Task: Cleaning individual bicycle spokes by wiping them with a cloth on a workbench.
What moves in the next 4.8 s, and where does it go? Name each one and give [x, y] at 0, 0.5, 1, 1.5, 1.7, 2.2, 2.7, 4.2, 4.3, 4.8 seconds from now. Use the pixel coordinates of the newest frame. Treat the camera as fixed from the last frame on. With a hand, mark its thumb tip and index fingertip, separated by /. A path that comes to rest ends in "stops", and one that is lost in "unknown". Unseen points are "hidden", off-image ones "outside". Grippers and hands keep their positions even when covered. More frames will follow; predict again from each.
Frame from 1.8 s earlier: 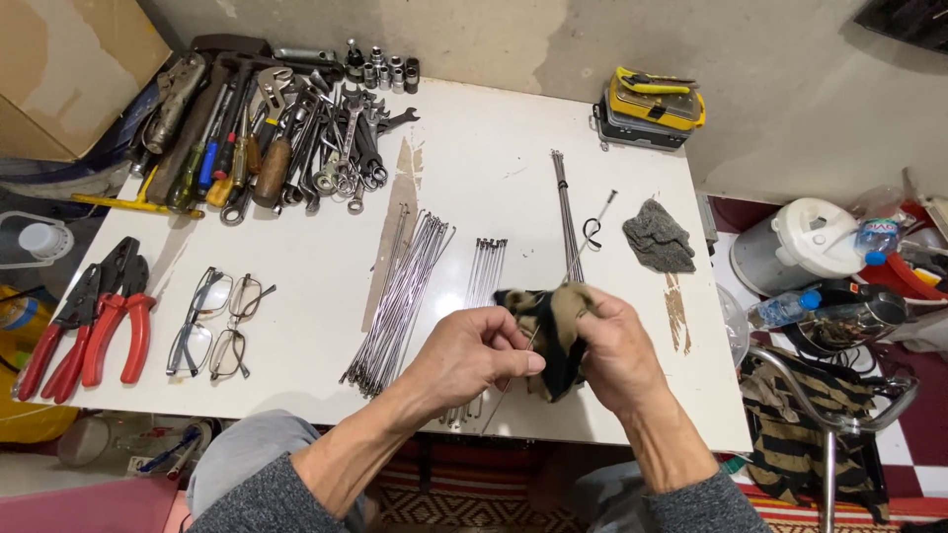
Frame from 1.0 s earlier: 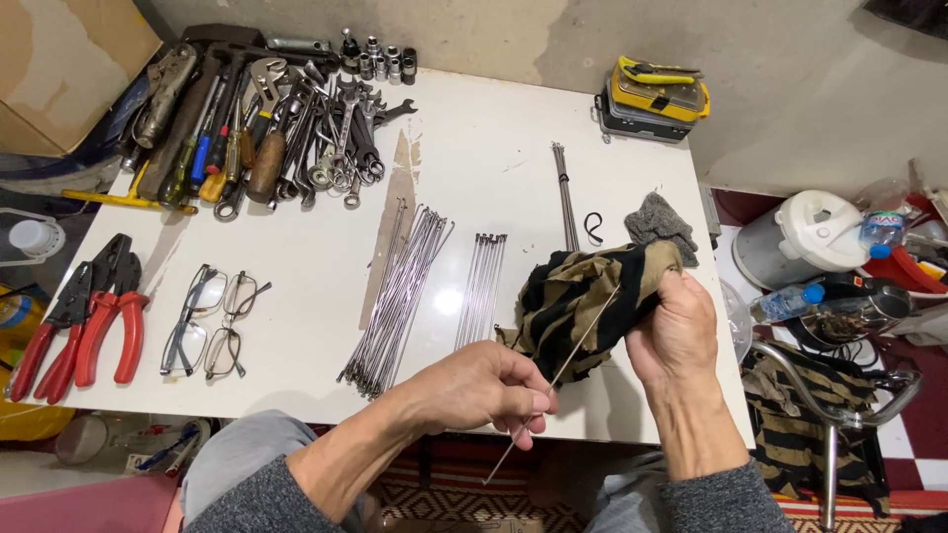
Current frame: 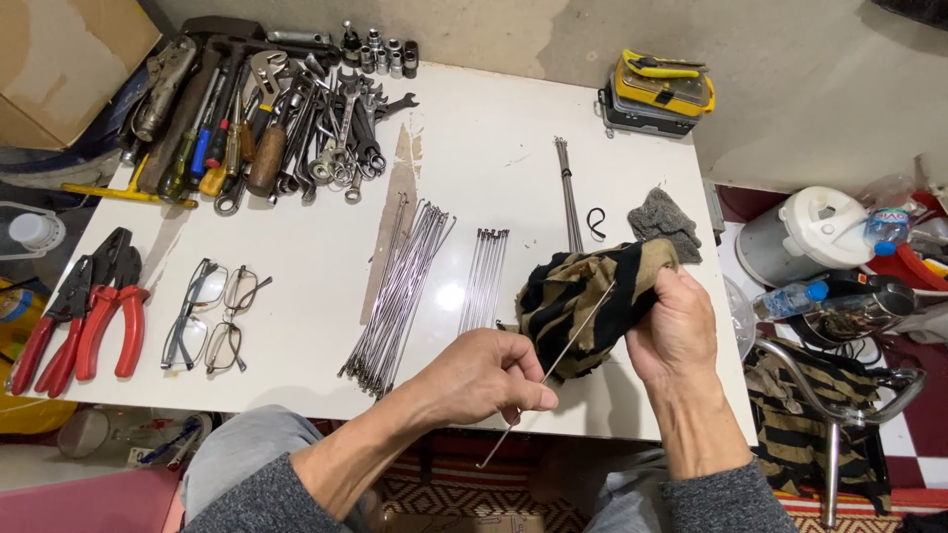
black and tan striped cloth: [592, 303] [585, 312] [585, 312] [586, 312] [585, 311] [586, 313] [580, 311] [557, 320] [574, 308] [587, 307]
thin metal bicycle spoke: [547, 376] [494, 338] [491, 321] hidden hidden hidden hidden hidden hidden hidden
thin metal bicycle spoke: hidden hidden hidden hidden hidden hidden [440, 269] [567, 280] [575, 285] [578, 293]
left hand: [553, 403]/[546, 391] [502, 376]/[487, 372] [478, 358]/[463, 351] [415, 298]/[385, 295] [397, 313]/[374, 302] [363, 300]/[369, 298] [439, 289]/[446, 273] [526, 328]/[530, 312] [521, 336]/[530, 322] [524, 335]/[539, 331]
right hand: [629, 277]/[633, 267] [618, 287]/[625, 272] [624, 287]/[632, 272] [629, 287]/[632, 257] [625, 290]/[627, 258] [628, 289]/[631, 261] [619, 287]/[621, 269] [576, 306]/[568, 289] [606, 287]/[603, 271] [614, 287]/[612, 269]

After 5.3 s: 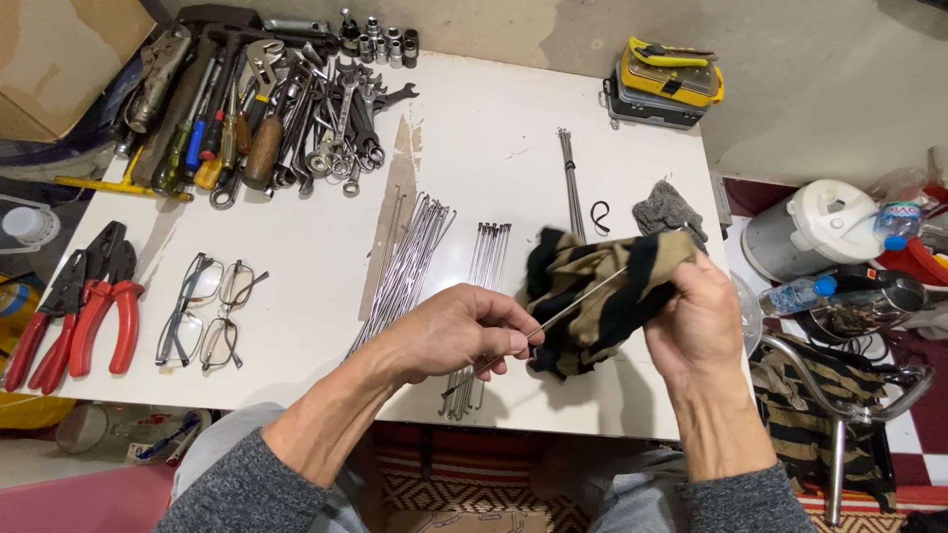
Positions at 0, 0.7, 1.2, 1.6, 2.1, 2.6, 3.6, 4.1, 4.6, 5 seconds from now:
black and tan striped cloth: [604, 296] [553, 325] [609, 300] [587, 306] [604, 296] [578, 311] [568, 318] [606, 302] [606, 301] [598, 303]
thin metal bicycle spoke: [539, 329] [573, 284] [547, 332] [568, 300] [546, 343] [561, 311] [570, 301] [542, 346] [543, 351] [535, 351]
left hand: [523, 344]/[537, 340] [529, 338]/[530, 322] [522, 354]/[534, 352] [530, 346]/[529, 328] [527, 361]/[541, 364] [537, 351]/[539, 337] [531, 338]/[550, 342] [532, 366]/[540, 361] [538, 367]/[539, 365] [535, 367]/[532, 356]
right hand: [655, 283]/[656, 260] [572, 321]/[566, 313] [660, 271]/[662, 253] [609, 290]/[613, 279] [651, 274]/[652, 260] [599, 294]/[591, 278] [595, 317]/[589, 302] [668, 287]/[667, 272] [658, 266]/[659, 255] [649, 272]/[644, 260]

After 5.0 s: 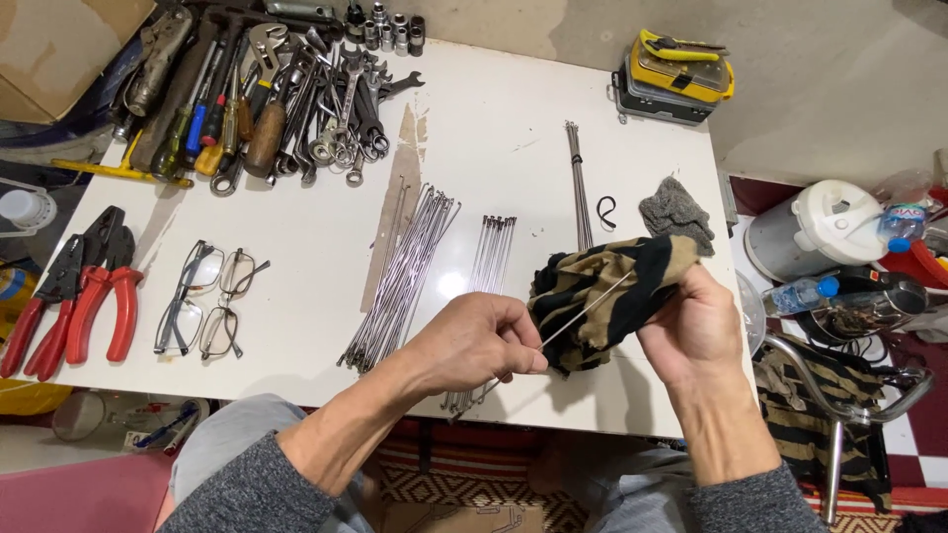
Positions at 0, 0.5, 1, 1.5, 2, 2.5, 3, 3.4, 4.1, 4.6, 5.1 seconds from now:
black and tan striped cloth: [607, 299] [584, 309] [604, 299] [585, 309] [609, 298] [591, 306] [577, 318] [578, 334] [583, 323] [582, 316] [621, 299]
thin metal bicycle spoke: [542, 346] [569, 314] [539, 349] [577, 306] [574, 319] [568, 324] [564, 321] [584, 366] [595, 270] [598, 274] [548, 348]
left hand: [542, 363]/[539, 352] [546, 342]/[558, 351] [549, 358]/[550, 346] [552, 338]/[566, 345] [543, 344]/[561, 353] [554, 359]/[557, 347] [557, 362]/[551, 350] [548, 303]/[545, 285] [536, 302]/[544, 291] [545, 329]/[551, 325] [548, 356]/[554, 361]
right hand: [660, 268]/[655, 257] [616, 299]/[610, 286] [646, 282]/[646, 270] [621, 301]/[613, 290] [643, 283]/[642, 265] [633, 296]/[631, 285] [597, 317]/[589, 294] [597, 336]/[594, 333] [626, 293]/[626, 298] [600, 291]/[602, 277] [676, 262]/[677, 246]

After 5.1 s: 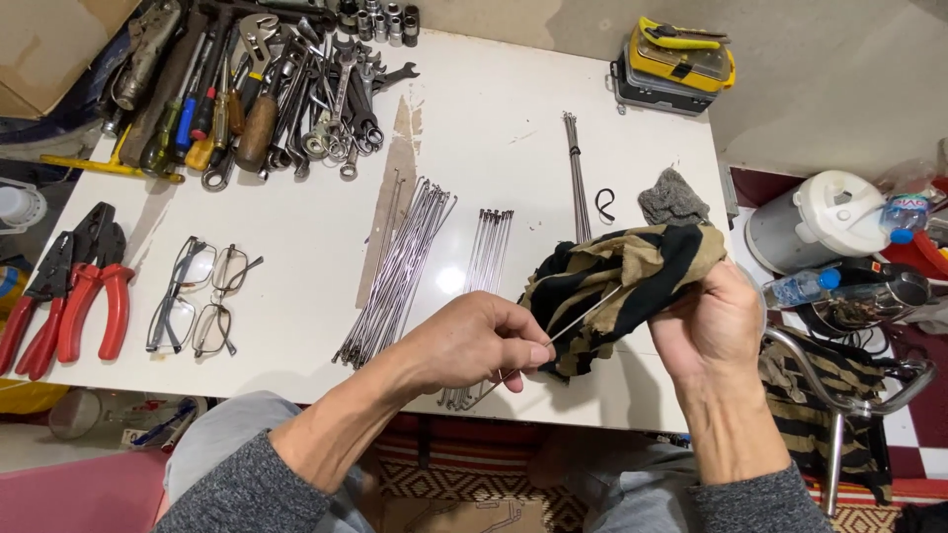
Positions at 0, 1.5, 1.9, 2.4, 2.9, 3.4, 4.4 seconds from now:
black and tan striped cloth: [619, 293] [620, 289] [617, 292] [580, 304] [606, 294] [578, 310] [609, 292]
thin metal bicycle spoke: [545, 343] [553, 366] [543, 359] [562, 328] [537, 365] [563, 309] [544, 373]
left hand: [545, 352]/[551, 357] [557, 378]/[564, 386] [553, 375]/[544, 365] [558, 369]/[550, 365] [544, 363]/[556, 370] [550, 349]/[550, 339] [559, 380]/[555, 377]
right hand: [675, 255]/[676, 239] [683, 249]/[687, 236] [677, 253]/[675, 244] [602, 282]/[600, 273] [654, 258]/[651, 250] [602, 298]/[594, 280] [658, 261]/[656, 251]

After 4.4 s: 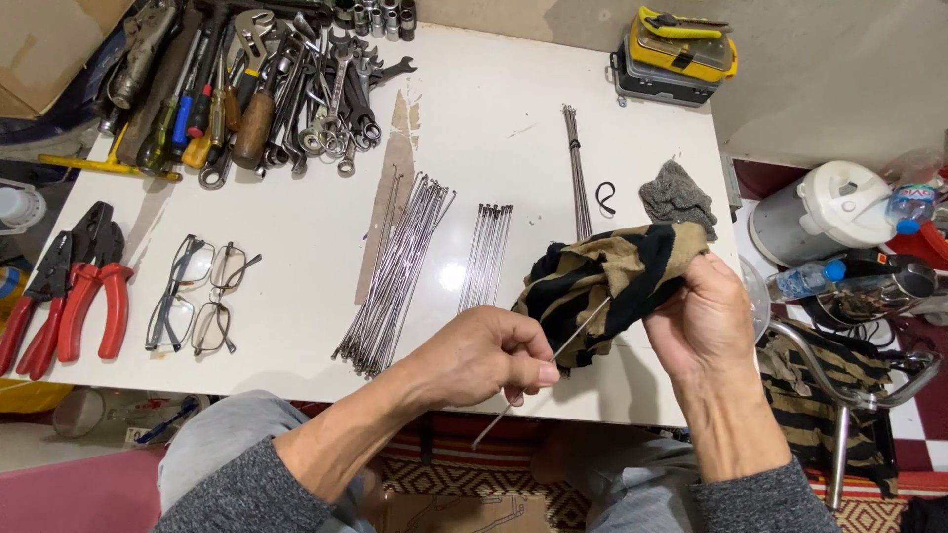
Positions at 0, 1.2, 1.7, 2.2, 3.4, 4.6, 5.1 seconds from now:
black and tan striped cloth: [609, 287] [595, 306] [592, 307] [593, 313] [586, 320] [586, 329] [625, 309]
thin metal bicycle spoke: [542, 370] [490, 305] hidden hidden hidden hidden hidden
thin metal bicycle spoke: hidden hidden hidden hidden [564, 262] [615, 283] [562, 347]
left hand: [557, 377]/[553, 373] [475, 332]/[460, 322] [428, 296]/[398, 293] [353, 307]/[355, 311] [523, 337]/[524, 324] [556, 359]/[558, 350] [528, 368]/[540, 374]
right hand: [658, 256]/[655, 245] [641, 272]/[642, 259] [638, 279]/[635, 249] [640, 282]/[642, 260] [614, 289]/[615, 268] [614, 327]/[610, 313] [702, 286]/[700, 264]

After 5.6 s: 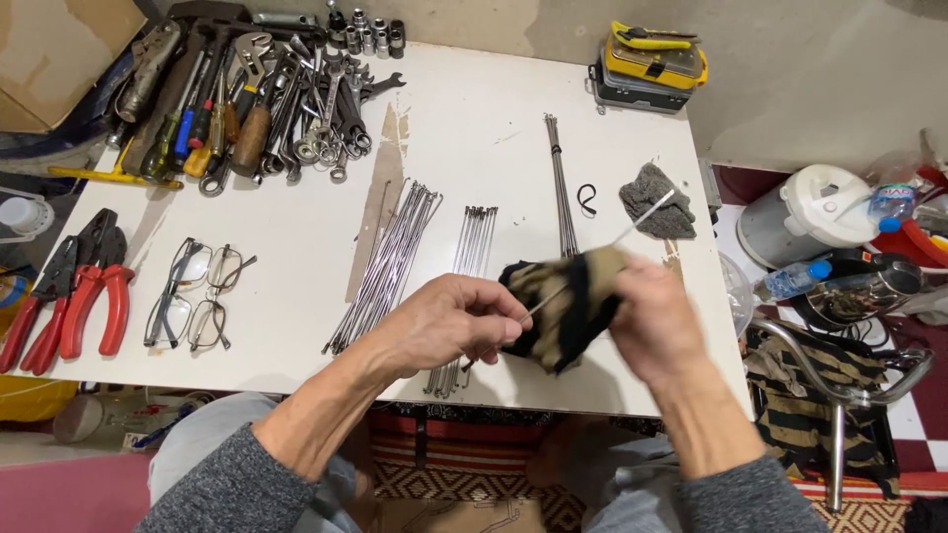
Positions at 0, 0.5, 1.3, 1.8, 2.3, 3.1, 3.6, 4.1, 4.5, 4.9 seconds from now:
black and tan striped cloth: [563, 305] [579, 296] [586, 290] [580, 294] [587, 292] [594, 289] [592, 288] [562, 309] [589, 291] [551, 316]
thin metal bicycle spoke: [567, 283] [570, 285] [572, 297] [564, 299] [563, 303] [544, 341] [545, 342] [569, 287] [541, 341] [566, 277]
left hand: [516, 331]/[526, 327] [511, 342]/[516, 335] [515, 346]/[528, 349] [508, 352]/[523, 355] [516, 367]/[512, 351] [516, 375]/[519, 380] [528, 383]/[520, 372] [533, 348]/[535, 347] [521, 367]/[528, 369] [531, 344]/[522, 331]
right hand: [591, 284]/[580, 268] [617, 274]/[610, 255] [640, 265]/[634, 244] [630, 274]/[622, 251] [632, 269]/[629, 251] [658, 254]/[657, 236] [651, 254]/[647, 235] [586, 301]/[584, 292] [648, 261]/[648, 244] [568, 309]/[553, 300]

